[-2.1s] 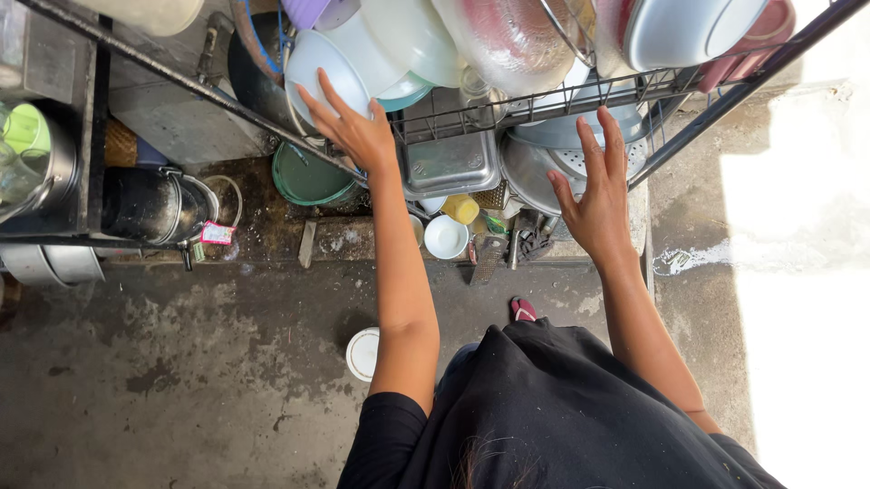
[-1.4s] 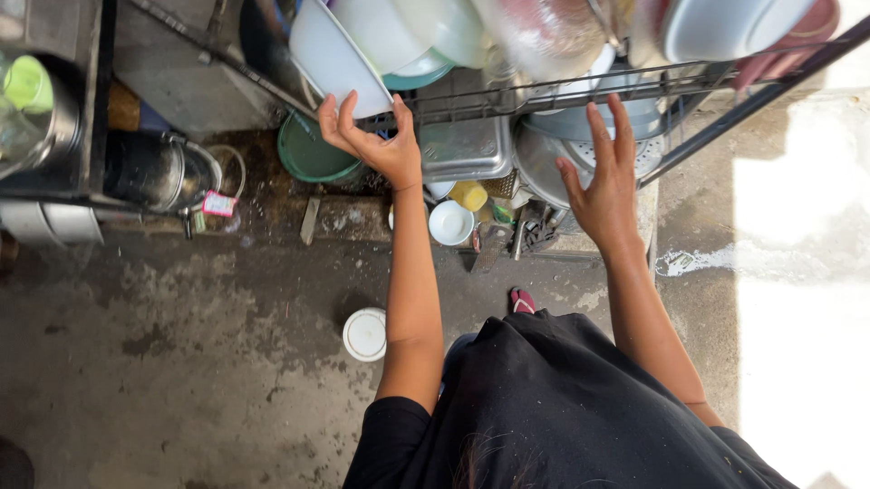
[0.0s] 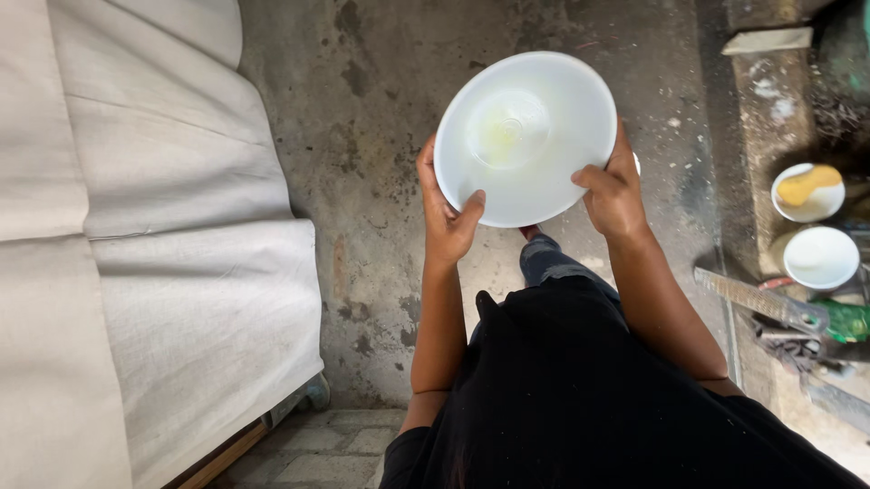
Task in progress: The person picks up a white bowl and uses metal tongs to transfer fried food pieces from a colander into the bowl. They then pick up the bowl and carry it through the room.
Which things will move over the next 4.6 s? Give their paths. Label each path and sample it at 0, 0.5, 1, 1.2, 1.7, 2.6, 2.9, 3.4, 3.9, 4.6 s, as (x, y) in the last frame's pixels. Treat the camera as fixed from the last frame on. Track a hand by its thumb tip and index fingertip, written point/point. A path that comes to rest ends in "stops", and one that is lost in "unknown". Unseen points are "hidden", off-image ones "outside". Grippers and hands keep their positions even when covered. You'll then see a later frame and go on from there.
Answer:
white bowl: (525, 139) (431, 78) (470, 64) (526, 134) (683, 303) (613, 291) (606, 231) (408, 275) stops
metal tongs: hidden hidden hidden hidden hidden hidden outside outside (553, 115) (500, 219)
left hand: (478, 195)/(440, 134) (407, 123)/(361, 90) (442, 99)/(409, 55) (483, 145)/(456, 89) (588, 244)/(568, 160) (552, 213)/(574, 134) (461, 165)/(462, 107) (396, 71)/outside (440, 98)/(434, 86) (375, 242)/(375, 256)
right hand: (581, 181)/(591, 99) (481, 114)/(501, 63) (520, 90)/(537, 61) (564, 154)/(589, 120) (722, 248)/(737, 201) (663, 258)/(716, 243) (681, 212)/(720, 213) (541, 205)/(563, 187) (480, 141)/(478, 96) (453, 210)/(463, 175)

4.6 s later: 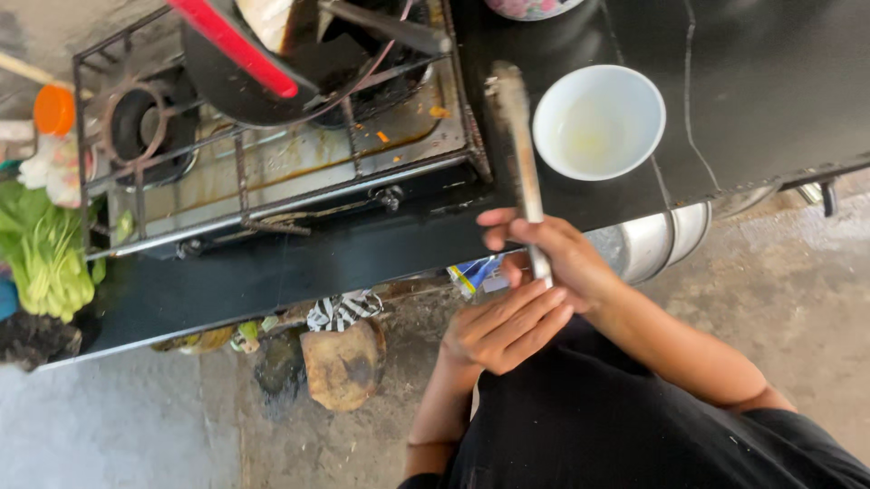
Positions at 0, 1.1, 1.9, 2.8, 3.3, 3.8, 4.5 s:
white bowl: (598, 122) (598, 122) (598, 122) (534, 122) (529, 117) (518, 103) (553, 30)
metal tongs: (521, 170) (604, 108) (611, 124) (608, 82) (590, 92) (663, 66) outside
left hand: (554, 307)/(568, 302) (467, 79)/(477, 77) (542, 93)/(534, 75) (490, 132)/(470, 105) (490, 134)/(469, 108) (473, 141)/(460, 112) (506, 40)/(501, 10)
right hand: (518, 222)/(489, 218) (618, 183)/(634, 160) (624, 158)/(616, 151) (614, 112)/(616, 102) (607, 126)/(602, 112) (691, 122)/(698, 100) outside

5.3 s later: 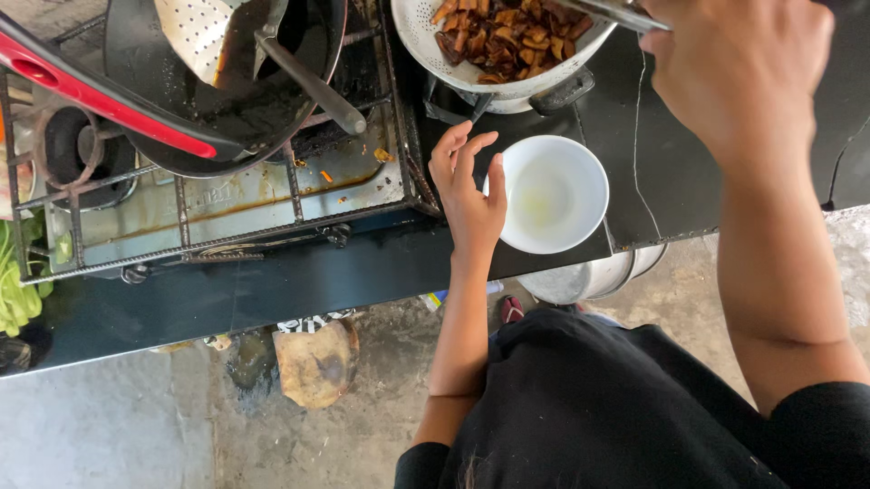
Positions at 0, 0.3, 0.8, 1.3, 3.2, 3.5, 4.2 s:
metal tongs: (625, 14) (687, 180) (720, 197) (734, 179) outside (641, 4) (746, 107)
bunch of fried food pieces: hidden (557, 124) (564, 181) stops
left hand: (500, 156)/(494, 136) (500, 166)/(503, 147) (521, 191)/(527, 175) (584, 214)/(584, 212) (516, 91)/(479, 25) (533, 90)/(502, 46) (516, 91)/(494, 39)
right hand: (670, 51)/(674, 19) (743, 210)/(741, 168) (764, 246)/(786, 194) (754, 222)/(784, 170) outside unknown

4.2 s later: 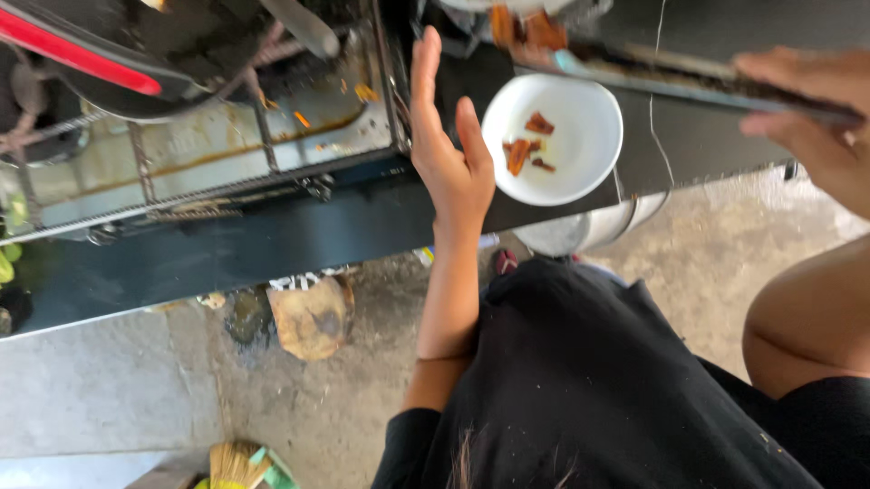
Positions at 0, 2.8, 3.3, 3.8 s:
metal tongs: (687, 79) hidden hidden outside
bunch of fried food pieces: (526, 30) (526, 182) stops
left hand: (459, 100)/(427, 53) (464, 86)/(445, 40) (462, 86)/(443, 40) (453, 84)/(433, 39)

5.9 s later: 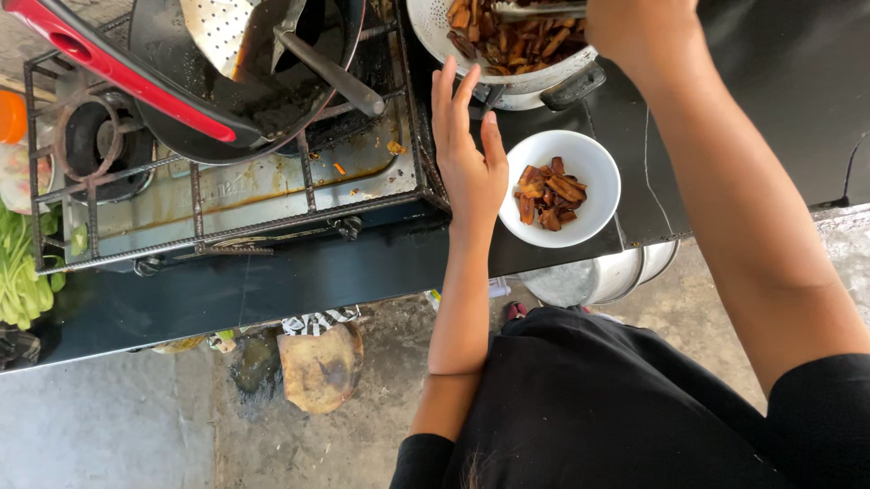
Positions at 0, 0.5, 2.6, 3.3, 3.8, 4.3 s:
metal tongs: hidden (633, 27) (636, 41) (674, 177) (590, 97) (527, 36)
left hand: (488, 111)/(476, 67) (488, 120)/(476, 79) (492, 118)/(482, 80) (491, 135)/(474, 110) (493, 116)/(480, 88) (474, 123)/(464, 82)

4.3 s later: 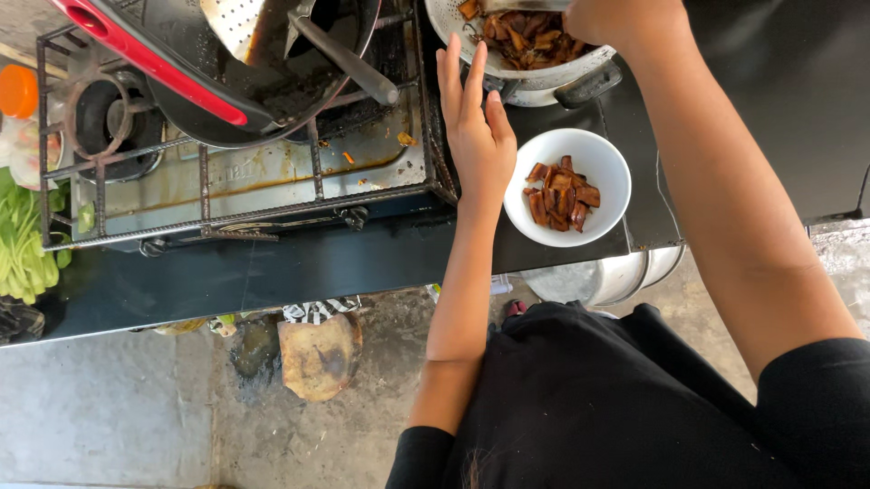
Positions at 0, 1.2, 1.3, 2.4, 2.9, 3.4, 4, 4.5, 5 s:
metal tongs: (546, 4) (615, 10) (637, 26) (811, 82) (567, 34) (567, 17) (585, 10) (653, 10) (729, 115)
right hand: (581, 14)/(590, 4) (659, 36)/(701, 17) (682, 55)/(727, 30) (762, 149)/(789, 116) (599, 43)/(616, 26) (602, 16)/(612, 7) (632, 16)/(637, 13) (685, 32)/(704, 20) (793, 144)/(779, 100)

